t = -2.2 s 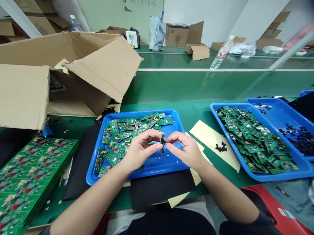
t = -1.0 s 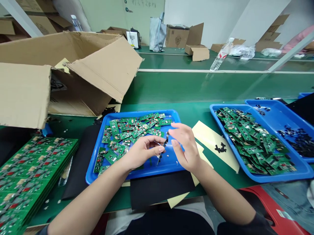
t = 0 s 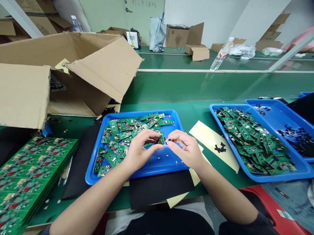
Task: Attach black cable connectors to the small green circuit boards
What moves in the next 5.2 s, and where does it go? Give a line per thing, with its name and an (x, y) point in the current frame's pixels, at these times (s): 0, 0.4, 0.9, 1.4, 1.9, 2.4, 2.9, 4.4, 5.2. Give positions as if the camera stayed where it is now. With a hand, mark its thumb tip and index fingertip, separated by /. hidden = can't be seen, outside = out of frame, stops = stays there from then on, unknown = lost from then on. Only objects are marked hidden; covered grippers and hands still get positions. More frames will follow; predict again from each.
small green circuit board: (159, 140) (158, 139) (161, 142) (162, 147) (162, 150) (163, 150) (162, 153) (168, 141) hidden
tiny black adhesive piece: (166, 142) (164, 144) (165, 149) (165, 143) (164, 141) (164, 141) (162, 141) hidden hidden
left hand: (163, 146)/(161, 138) (160, 143)/(158, 135) (164, 149)/(162, 140) (166, 151)/(163, 144) (163, 146)/(163, 142) (162, 145)/(164, 138) (161, 146)/(162, 141) (160, 136)/(157, 128) (164, 142)/(163, 138)
right hand: (169, 144)/(168, 144) (169, 142)/(167, 143) (165, 146)/(167, 149) (168, 145)/(169, 148) (167, 144)/(167, 141) (168, 142)/(166, 146) (166, 145)/(165, 147) (172, 137)/(174, 123) (260, 130)/(267, 120)

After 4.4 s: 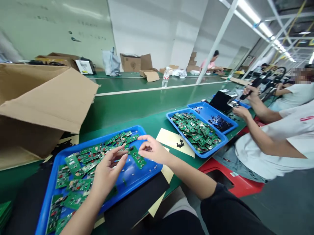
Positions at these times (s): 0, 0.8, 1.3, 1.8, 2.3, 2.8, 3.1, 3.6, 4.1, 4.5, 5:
tiny black adhesive piece: hidden hidden hidden hidden (167, 153) (166, 156) (166, 156) (172, 152) (177, 150) (179, 151) hidden
left hand: (127, 156)/(124, 149) (133, 159)/(133, 156) (132, 160)/(133, 159) (133, 160)/(133, 157) (165, 158)/(164, 156) (171, 158)/(166, 158) (169, 157)/(165, 159) (176, 153)/(172, 156) (178, 153)/(176, 155) (177, 153)/(177, 155) (182, 146)/(179, 147)
right hand: (140, 153)/(139, 140) (199, 126)/(200, 119) (185, 121)/(184, 117) (185, 120)/(184, 114) (172, 167)/(166, 154) (170, 173)/(165, 158) (170, 173)/(165, 157) (177, 163)/(171, 154) (182, 162)/(176, 151) (184, 160)/(178, 152) (187, 160)/(182, 159)

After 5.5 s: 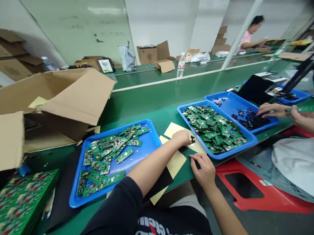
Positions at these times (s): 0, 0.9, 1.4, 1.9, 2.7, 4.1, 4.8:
black adhesive sheet: (159, 182) (142, 194) (143, 205) (151, 209) (142, 210) (145, 194) (142, 196)
left hand: (191, 141)/(187, 139) outside (124, 218)/(124, 219) (125, 214)/(129, 217) (120, 210)/(115, 228) (139, 202)/(135, 186) (129, 163)/(125, 157)
right hand: (193, 159)/(189, 157) (164, 193)/(156, 192) (158, 206)/(149, 209) (127, 203)/(121, 206) (148, 193)/(145, 196) unknown

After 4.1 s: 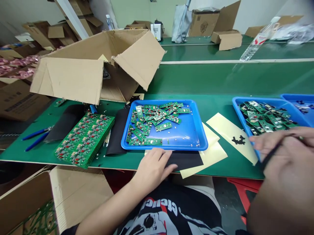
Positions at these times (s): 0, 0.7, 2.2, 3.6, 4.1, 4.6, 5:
small green circuit board: (163, 127) (165, 126) (172, 127) (174, 130) (176, 129) (177, 130) (176, 127)
long thin black strip: hidden (186, 114) (186, 117) (183, 124) (189, 122) (184, 123) (186, 121)
left hand: (174, 164)/(171, 151) (165, 130)/(163, 124) (179, 120)/(183, 123) (179, 123)/(180, 130) (181, 124)/(181, 134) (181, 126)/(177, 137) (180, 123)/(181, 133)

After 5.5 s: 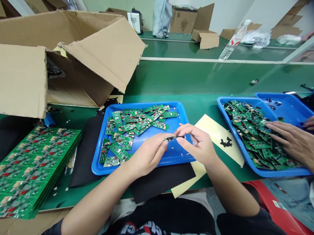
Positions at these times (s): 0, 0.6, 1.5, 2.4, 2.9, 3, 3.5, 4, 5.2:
small green circuit board: (168, 139) (168, 138) (165, 137) (166, 136) (166, 137) (166, 137) (162, 135) (171, 142) (168, 145)
long thin black strip: (175, 137) (180, 140) (180, 140) (180, 144) (172, 139) (172, 139) (175, 137) (185, 146) (178, 138)
left hand: (168, 143)/(175, 141) (166, 144)/(174, 134) (167, 144)/(171, 126) (166, 140)/(167, 132) (168, 142)/(168, 133) (168, 143)/(168, 133) (164, 142)/(163, 129) (170, 144)/(172, 136) (171, 139)/(177, 146)
right hand: (178, 139)/(180, 140) (180, 143)/(175, 141) (176, 141)/(172, 140) (178, 145)/(174, 145) (178, 146)/(174, 146) (178, 146)/(173, 147) (177, 163)/(175, 141) (176, 152)/(172, 143) (179, 139)/(176, 142)

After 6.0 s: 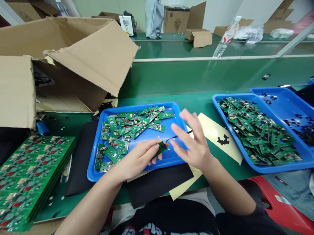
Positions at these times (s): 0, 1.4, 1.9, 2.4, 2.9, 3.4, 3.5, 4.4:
small green circuit board: (159, 149) (164, 141) (166, 141) (165, 139) (164, 141) (163, 143) (161, 142) hidden
long thin black strip: (172, 138) (174, 154) (177, 143) (175, 144) (175, 148) (175, 136) (174, 136) hidden
left hand: (162, 146)/(166, 156) (161, 145)/(165, 138) (163, 148)/(170, 134) (162, 147)/(171, 131) (165, 151)/(173, 136) (156, 141)/(162, 133) (155, 140)/(160, 134) (161, 140)/(162, 125)
right hand: (176, 141)/(170, 132) (169, 148)/(165, 141) (167, 145)/(169, 147) (167, 143)/(166, 149) (169, 145)/(170, 152) (168, 142)/(172, 136) (165, 143)/(170, 137) (243, 110)/(252, 109)

